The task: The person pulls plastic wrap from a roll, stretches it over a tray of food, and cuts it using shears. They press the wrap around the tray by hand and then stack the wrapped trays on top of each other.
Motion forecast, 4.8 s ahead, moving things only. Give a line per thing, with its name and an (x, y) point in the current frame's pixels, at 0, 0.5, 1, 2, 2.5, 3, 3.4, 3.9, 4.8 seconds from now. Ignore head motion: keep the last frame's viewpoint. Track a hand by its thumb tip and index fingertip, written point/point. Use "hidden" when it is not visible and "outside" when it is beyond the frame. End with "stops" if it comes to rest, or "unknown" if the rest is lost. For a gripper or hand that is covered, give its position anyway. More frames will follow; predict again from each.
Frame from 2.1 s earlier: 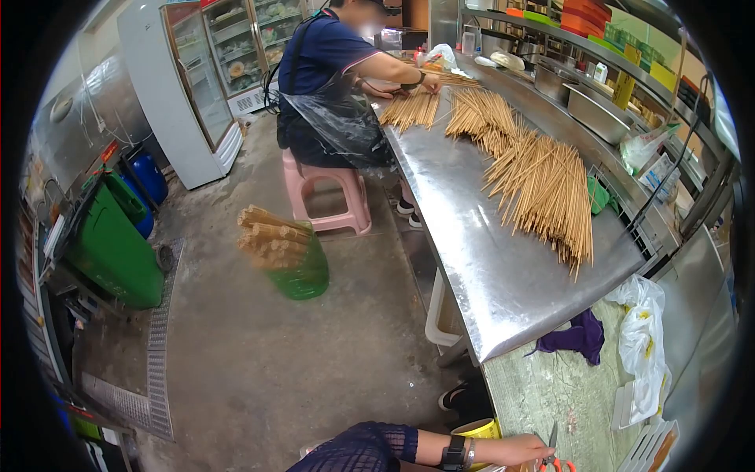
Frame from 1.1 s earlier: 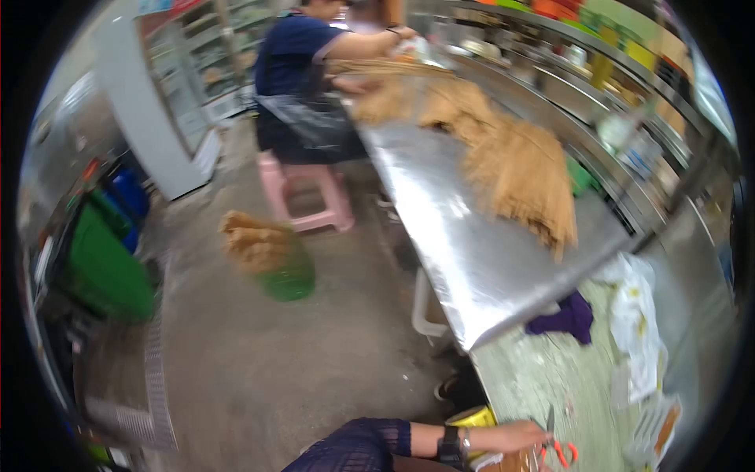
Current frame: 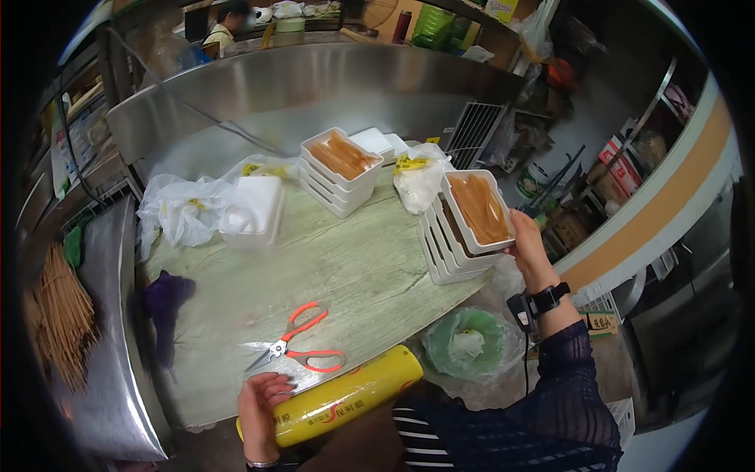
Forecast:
white tray of orange food strips: (341, 156) (341, 156) (341, 156) (277, 261) (162, 377) (168, 350) (176, 355) (211, 353) (357, 301)
orange-handled shears: (289, 346) (289, 346) (289, 346) (289, 346) (289, 346) (289, 346) (289, 346) (289, 346) (261, 316)
left hand: (242, 379)/(272, 376) (245, 380)/(274, 377) (250, 380)/(276, 377) (266, 386)/(256, 363) (144, 441)/(135, 344) (126, 392)/(143, 325) (144, 391)/(160, 324) (179, 404)/(191, 322) (232, 339)/(224, 332)
right hand: (514, 211)/(500, 211) (509, 212)/(499, 219) (405, 216)/(405, 192) (330, 257)/(324, 233) (222, 383)/(214, 333) (215, 415)/(185, 316) (215, 414)/(196, 309) (264, 357)/(251, 322) (405, 306)/(388, 275)

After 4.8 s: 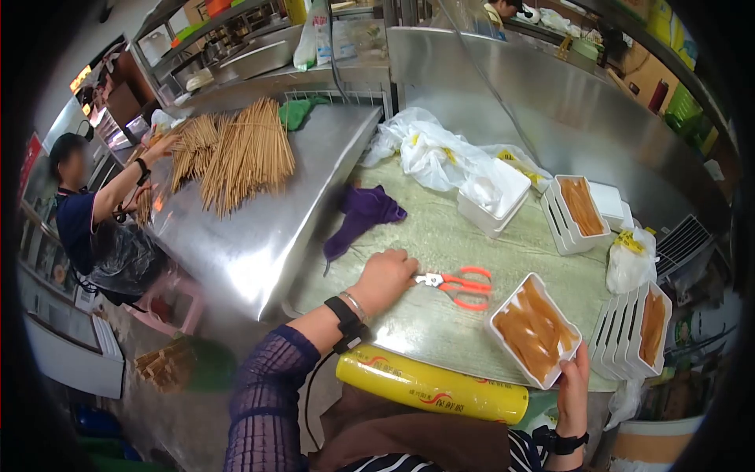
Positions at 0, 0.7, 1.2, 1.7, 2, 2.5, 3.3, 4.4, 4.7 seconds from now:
white tray of orange food strips: (534, 330) (456, 328) stops
orange-handled shears: (446, 282) (420, 231) stops
left hand: (411, 282)/(410, 272) (343, 346)/(341, 342) (343, 368)/(352, 370) (343, 363)/(353, 359) (349, 356)/(357, 357) (348, 356)/(354, 357) (449, 406)/(451, 400) (446, 415)/(455, 409) (434, 402)/(442, 394)
right hand: (564, 362)/(570, 328) (509, 341)/(511, 323) (524, 409)/(518, 408) (520, 415)/(528, 407) (502, 421)/(517, 405) (497, 408)/(502, 404) (494, 422)/(499, 411) (484, 426)/(488, 422) (487, 428)/(490, 424)

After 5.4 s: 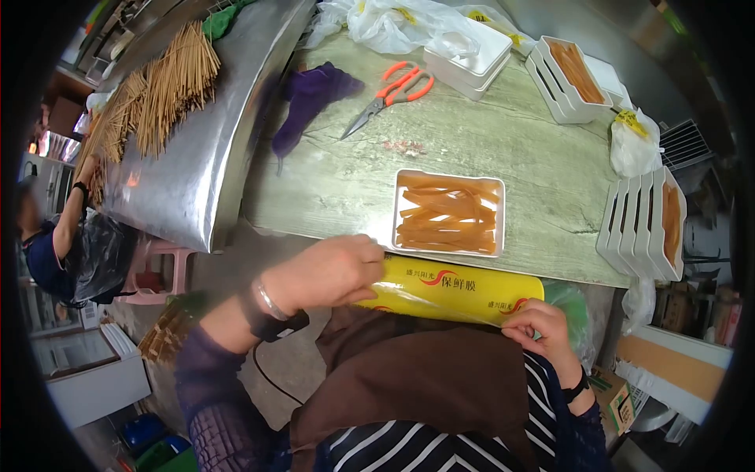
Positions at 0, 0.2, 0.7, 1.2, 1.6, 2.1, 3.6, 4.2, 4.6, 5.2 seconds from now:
white tray of orange food strips: (448, 214) (448, 214) (448, 214) (448, 214) (448, 214) (448, 214) (459, 232) (471, 279) (451, 336) (462, 331)
yellow roll of plastic wrap: (434, 290) (432, 292) (424, 287) (450, 285) stops
left hand: (375, 296)/(371, 277) (359, 305)/(355, 287) (328, 295)/(328, 284) (304, 317)/(314, 316) (329, 233)/(311, 243) (401, 148)/(387, 160) (406, 194)/(418, 205) (381, 228)/(410, 225) (382, 245)/(393, 222) (439, 290)/(455, 262)
right hand: (504, 334)/(509, 327) (505, 330)/(507, 323) (504, 322)/(507, 313) (575, 332)/(585, 322) (596, 229)/(605, 225) (515, 154)/(515, 162) (522, 211)/(507, 225) (544, 213)/(506, 241) (515, 273)/(496, 298) (542, 298)/(551, 278)

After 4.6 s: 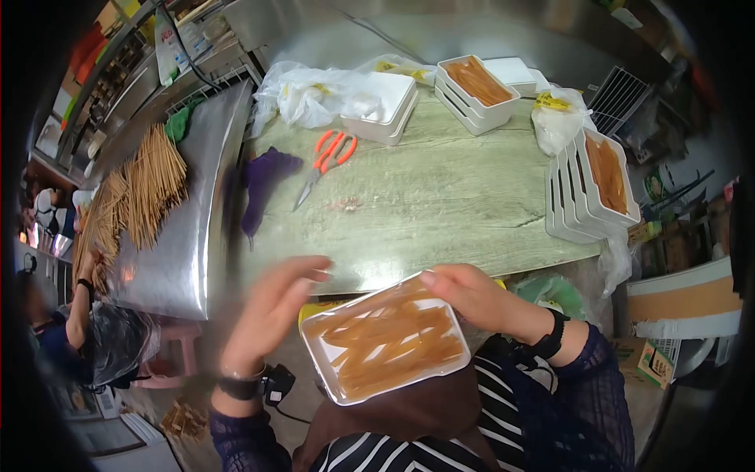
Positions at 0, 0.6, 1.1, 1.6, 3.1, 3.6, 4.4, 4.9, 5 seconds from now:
white tray of orange food strips: (385, 337) (395, 336) (389, 332) (391, 329) (390, 334) (381, 339) (383, 322) (381, 310) (381, 313)
left hand: (309, 279)/(322, 263) (367, 304)/(382, 283) (355, 305)/(368, 283) (360, 301)/(372, 281) (373, 295)/(398, 268) (356, 275)/(374, 249) (295, 286)/(301, 277) (286, 292)/(295, 301) (270, 291)/(282, 298)
right hand: (424, 276)/(428, 303) (463, 290)/(460, 271) (469, 226)/(455, 247) (460, 227)/(450, 236) (416, 244)/(407, 258) (371, 285)/(373, 287) (395, 269)/(391, 272) (395, 256)/(393, 258) (396, 260)/(393, 263)

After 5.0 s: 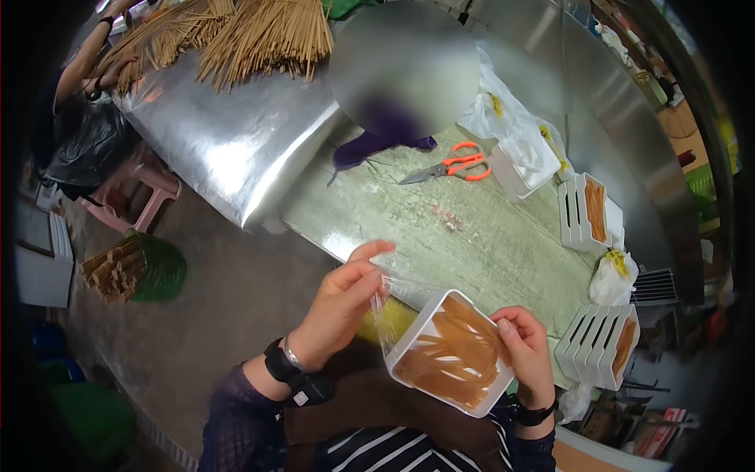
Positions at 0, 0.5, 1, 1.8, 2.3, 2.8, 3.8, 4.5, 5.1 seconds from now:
white tray of orange food strips: (453, 353) (449, 356) (442, 362) (446, 345) (440, 334) (430, 351) (471, 305) (506, 263) (517, 258)
orange-handled shears: (448, 169) (448, 169) (448, 169) (448, 169) (448, 169) (448, 169) (573, 299) (496, 376) (451, 343)
left hand: (375, 268)/(382, 285) (407, 282)/(410, 296) (463, 334)/(463, 328) (440, 318)/(446, 270) (434, 308)/(432, 282) (396, 309)/(410, 306) (440, 252)/(451, 253) (475, 196)/(485, 202) (484, 184)/(491, 197)
right hand: (502, 322)/(492, 320) (502, 326)/(492, 323) (488, 331)/(482, 326) (492, 326)/(483, 319) (490, 328)/(485, 320) (515, 236)/(508, 225) (568, 323)/(571, 293) (503, 410)/(518, 373) (463, 381)/(469, 338)

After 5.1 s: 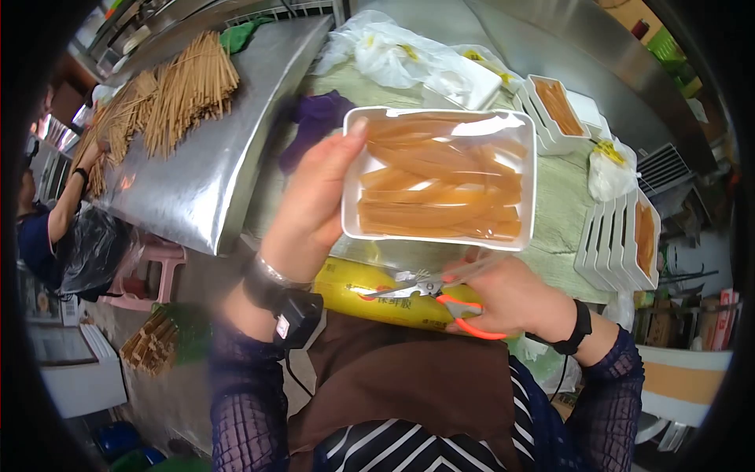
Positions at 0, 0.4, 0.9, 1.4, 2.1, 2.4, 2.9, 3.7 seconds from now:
white tray of orange food strips: (439, 178) (443, 141) (364, 140) (367, 189) (397, 322) (404, 302) (392, 234) (423, 275)
orange-handled shears: (438, 291) (366, 280) (440, 225) (424, 220) stops
left hand: (362, 125)/(385, 133) (332, 99)/(368, 98) (288, 126)/(320, 119) (291, 150)/(309, 138) (357, 258)/(369, 240) (360, 241)/(375, 220) (333, 216)/(336, 196) (381, 221)/(385, 192)
right hand: (458, 327)/(446, 280) (376, 287)/(364, 252) (466, 227)/(444, 208) (493, 211)/(488, 207) (434, 292)/(435, 280) (421, 187)/(416, 195) (454, 209)/(453, 218) (455, 225)/(473, 246)

